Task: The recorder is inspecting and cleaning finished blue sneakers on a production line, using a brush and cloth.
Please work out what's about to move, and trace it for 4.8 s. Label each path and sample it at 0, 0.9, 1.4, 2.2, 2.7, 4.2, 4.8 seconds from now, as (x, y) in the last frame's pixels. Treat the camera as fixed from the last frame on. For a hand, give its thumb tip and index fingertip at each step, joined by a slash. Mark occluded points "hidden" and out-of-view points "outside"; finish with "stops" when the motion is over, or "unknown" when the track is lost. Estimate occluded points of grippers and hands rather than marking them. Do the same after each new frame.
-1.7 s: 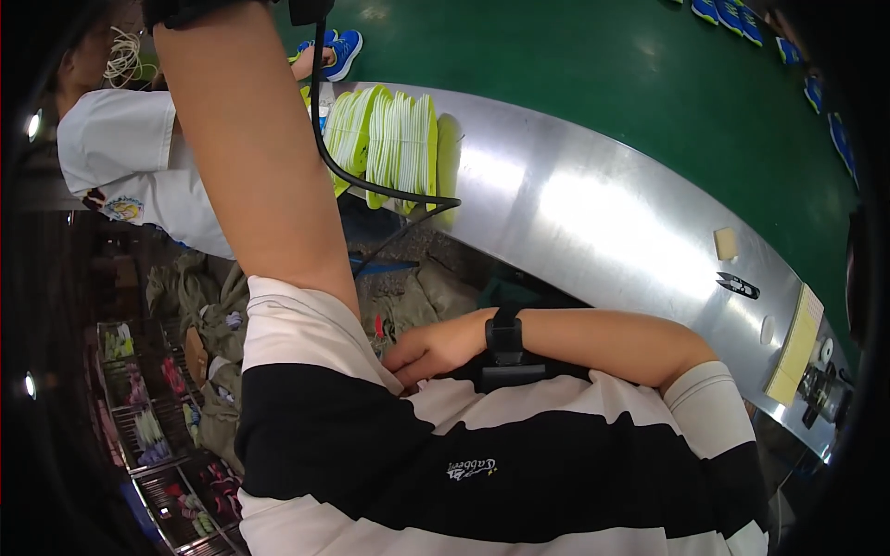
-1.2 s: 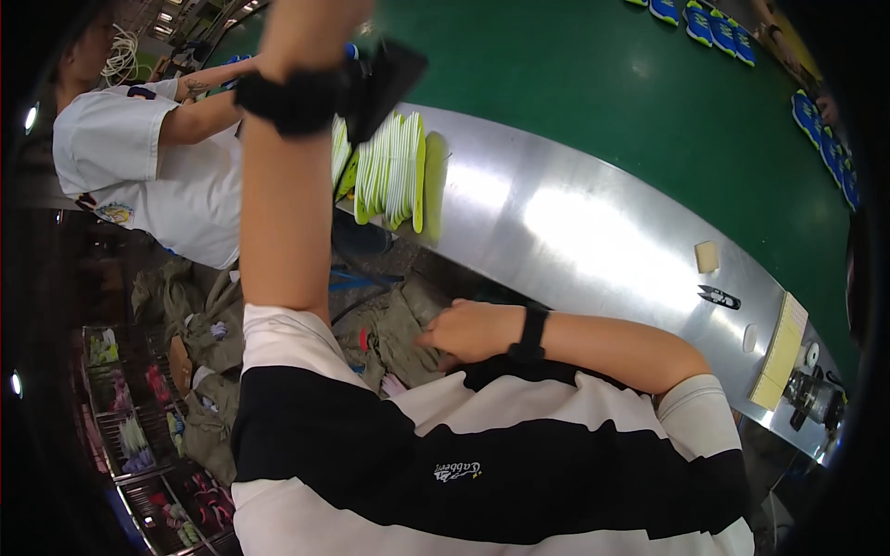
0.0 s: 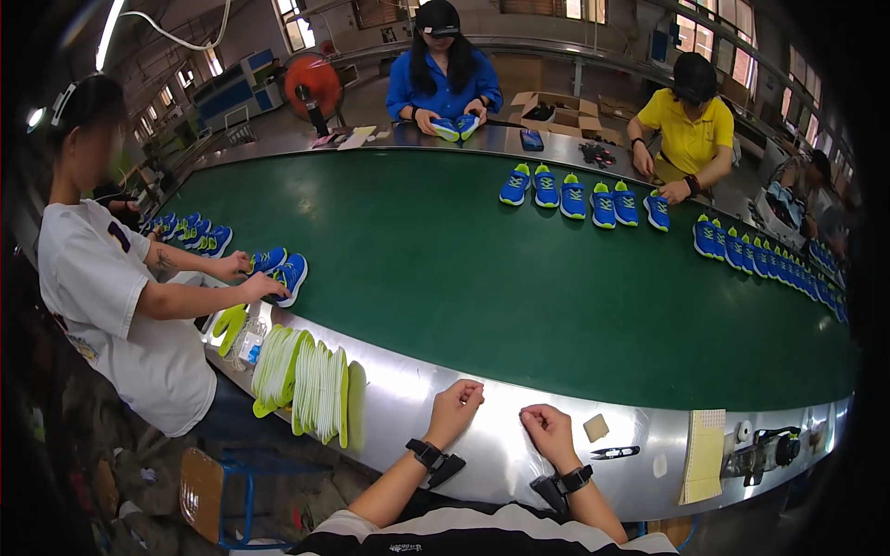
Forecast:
blue sneaker with lime lining (left shoe): (266, 260) (266, 260) (266, 260) (266, 260) (266, 260) (266, 260) (296, 271)
blue sneaker with lime lining (right shoe): (288, 279) (288, 279) (288, 279) (288, 279) (288, 279) (288, 279) (325, 294)
left hand: (478, 390)/(480, 388) (474, 388)/(473, 385) (472, 386)/(471, 384) (473, 388)/(472, 386) (460, 387)/(460, 387) (440, 353)/(439, 346) (317, 306)/(293, 271)
right hand: (524, 416)/(524, 413) (498, 387)/(495, 385) (496, 386)/(494, 385) (495, 388)/(494, 385) (487, 387)/(485, 384) (498, 385)/(495, 379) (500, 391)/(496, 385)

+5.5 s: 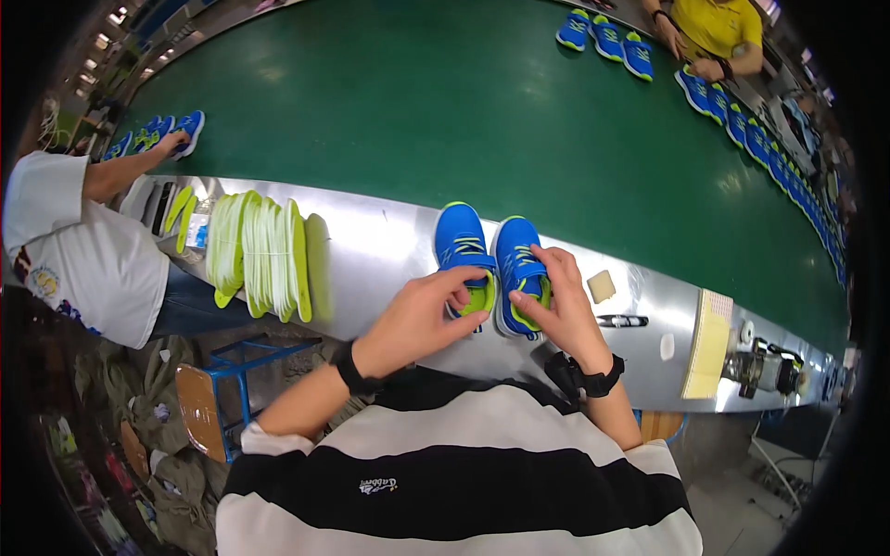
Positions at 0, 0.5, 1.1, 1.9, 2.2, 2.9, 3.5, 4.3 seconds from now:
blue sneaker with lime lining (left shoe): (463, 254) (461, 265) (466, 259) (463, 288) (461, 269) (472, 294) (435, 267) (435, 267)
blue sneaker with lime lining (right shoe): (520, 274) (535, 276) (546, 270) (526, 289) (518, 272) (538, 291) (531, 327) (529, 394)
small white cleaning cloth: (667, 346) (667, 346) (667, 346) (667, 346) (667, 346) (667, 346) (667, 346) (646, 341)
left hand: (473, 305)/(471, 269) (443, 293)/(444, 259) (443, 291)/(431, 249) (444, 290)/(437, 259) (426, 262)/(461, 262) (458, 281)/(459, 263) (498, 290)/(489, 236) (550, 389)/(560, 346)
right hand: (518, 294)/(535, 249) (545, 300)/(540, 274) (556, 302)/(567, 257) (547, 293)/(556, 259) (550, 274)/(521, 264) (566, 289)/(553, 255) (546, 324)/(534, 289) (643, 341)/(641, 337)

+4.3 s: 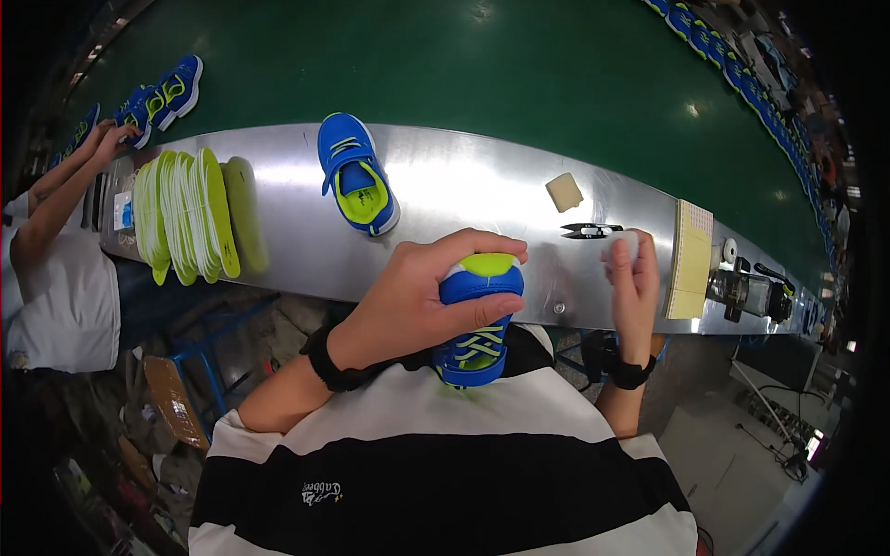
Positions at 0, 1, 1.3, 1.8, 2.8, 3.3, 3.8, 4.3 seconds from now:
blue sneaker with lime lining (right shoe): (478, 317) (474, 339) (480, 337) (486, 336) (484, 352) (484, 331) (497, 324) (496, 324)
small white cleaning cloth: (622, 247) (515, 305) (525, 290) (531, 293) (508, 307) (573, 240) hidden hidden
left hand: (511, 308)/(517, 254) (505, 325)/(516, 275) (520, 321)/(524, 275) (519, 330)/(527, 286) (534, 330)/(535, 286) (528, 327)/(533, 274) (530, 318)/(533, 263) (524, 322)/(527, 265)
right hand: (618, 247)/(614, 244) (501, 313)/(517, 298) (509, 297)/(519, 278) (520, 306)/(528, 289) (516, 313)/(523, 291) (572, 248)/(580, 246) (576, 283)/(593, 267) (525, 297)/(534, 292)

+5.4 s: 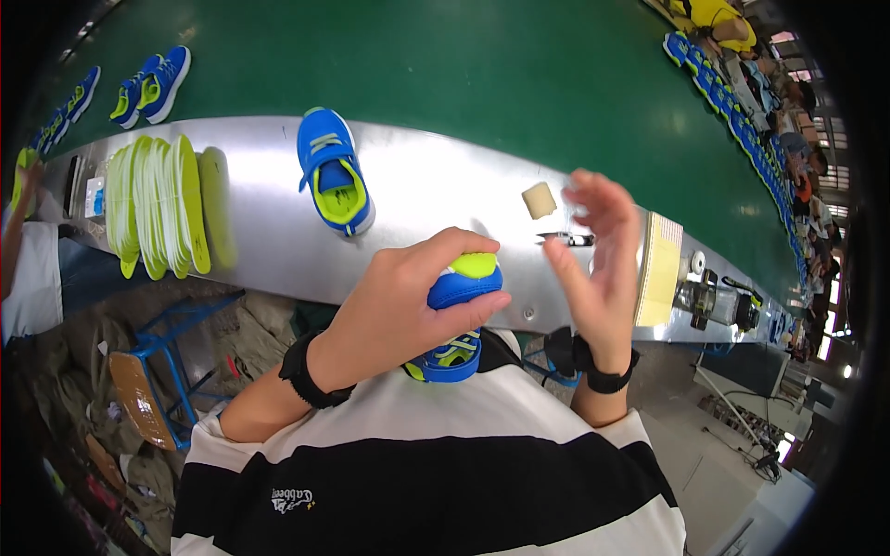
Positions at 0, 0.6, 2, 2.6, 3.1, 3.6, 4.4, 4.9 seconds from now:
blue sneaker with lime lining (left shoe): (335, 172) (332, 172) (377, 216) (367, 215) stops
blue sneaker with lime lining (right shoe): (456, 317) (419, 166) (463, 202) (450, 216) (450, 216) (450, 216) (450, 216) (459, 238)
thin black and yellow touch-up brush: hidden hidden hidden hidden hidden (581, 256) (646, 203) (557, 156)
left hand: (496, 303)/(493, 248) (330, 204)/(304, 172) (343, 232)/(346, 215) (394, 149)/(399, 130) (456, 174)/(458, 147) (520, 294)/(518, 277) (467, 252)/(452, 283) (458, 219)/(450, 208)
right hand: (545, 256)/(582, 192) (422, 221)/(456, 170) (445, 253)/(429, 223) (661, 299)/(665, 305) (671, 309)/(678, 306) (559, 266)/(553, 258) (603, 213)/(593, 209) (516, 164)/(515, 159)

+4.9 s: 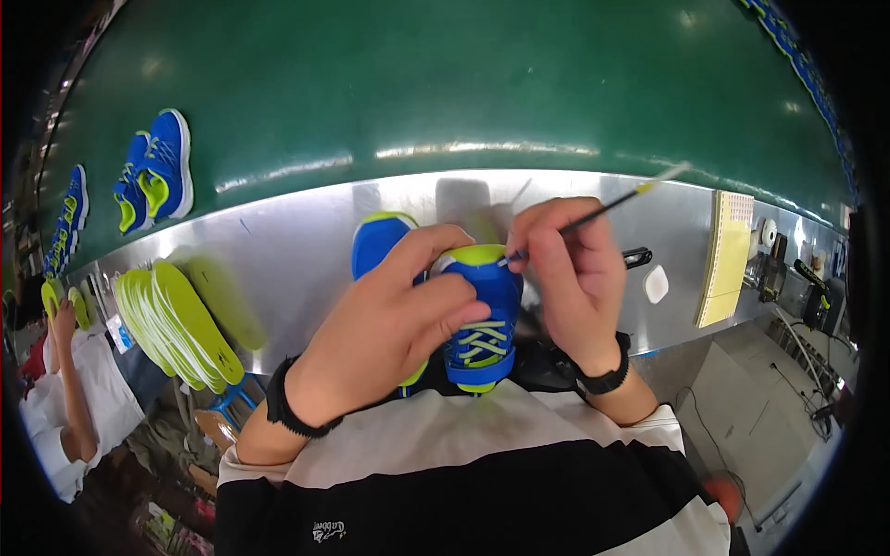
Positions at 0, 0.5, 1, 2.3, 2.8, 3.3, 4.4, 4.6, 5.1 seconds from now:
blue sneaker with lime lining (right shoe): (481, 314) (479, 342) (476, 346) (470, 347) (471, 352) (467, 355) (463, 335) (454, 294) (454, 294)
thin black and yellow touch-up brush: (595, 214) (612, 321) (597, 338) (593, 331) (597, 471) (567, 483) (700, 382) (658, 407) (628, 451)
left hand: (470, 317)/(459, 302) (481, 391)/(464, 364) (468, 397)/(453, 376) (462, 399)/(446, 378) (466, 403)/(449, 384) (460, 403)/(442, 387) (448, 370)/(431, 357) (452, 410)/(444, 393) (507, 465)/(505, 446)
right hand: (534, 242)/(533, 226) (502, 338)/(529, 313) (495, 352)/(519, 323) (481, 347)/(505, 324) (497, 429)/(538, 408) (481, 429)/(534, 409) (587, 390)/(605, 377) (568, 420)/(588, 405) (533, 468)/(553, 455)

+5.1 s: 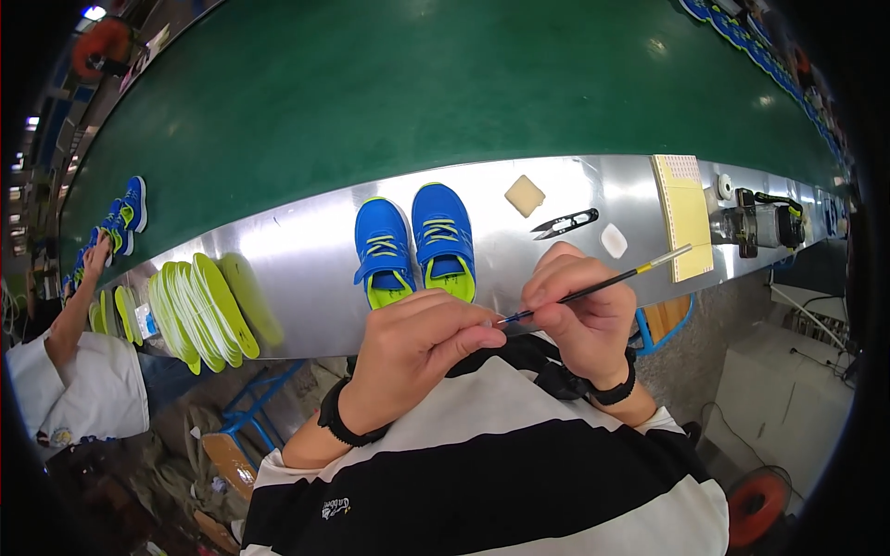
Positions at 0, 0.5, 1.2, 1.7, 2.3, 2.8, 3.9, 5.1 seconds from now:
blue sneaker with lime lining (left shoe): (385, 253) (385, 253) (385, 253) (385, 253) (380, 245) (374, 249) outside outside
blue sneaker with lime lining (right shoe): (444, 243) (444, 243) (444, 243) (444, 243) (450, 228) (458, 232) outside outside
thin black and yellow touch-up brush: (595, 286) (554, 354) (658, 230) hidden hidden hidden hidden hidden
pair of blue and lime sneakers: (129, 213) (129, 213) (129, 213) (129, 213) (129, 213) (129, 213) (129, 213) (159, 188)
left hand: (500, 342)/(494, 323) (485, 366)/(485, 371) (510, 310)/(510, 259) (370, 313)/(345, 278) (378, 297)/(343, 254) (368, 302)/(326, 255) (339, 257)/(352, 248) (180, 196)/(167, 188)
right hand: (518, 322)/(531, 303) (504, 377)/(519, 360) (627, 247)/(616, 250) (715, 220)/(724, 231) (470, 280)/(478, 215) (473, 280)/(487, 215) outside (404, 264)/(397, 258)

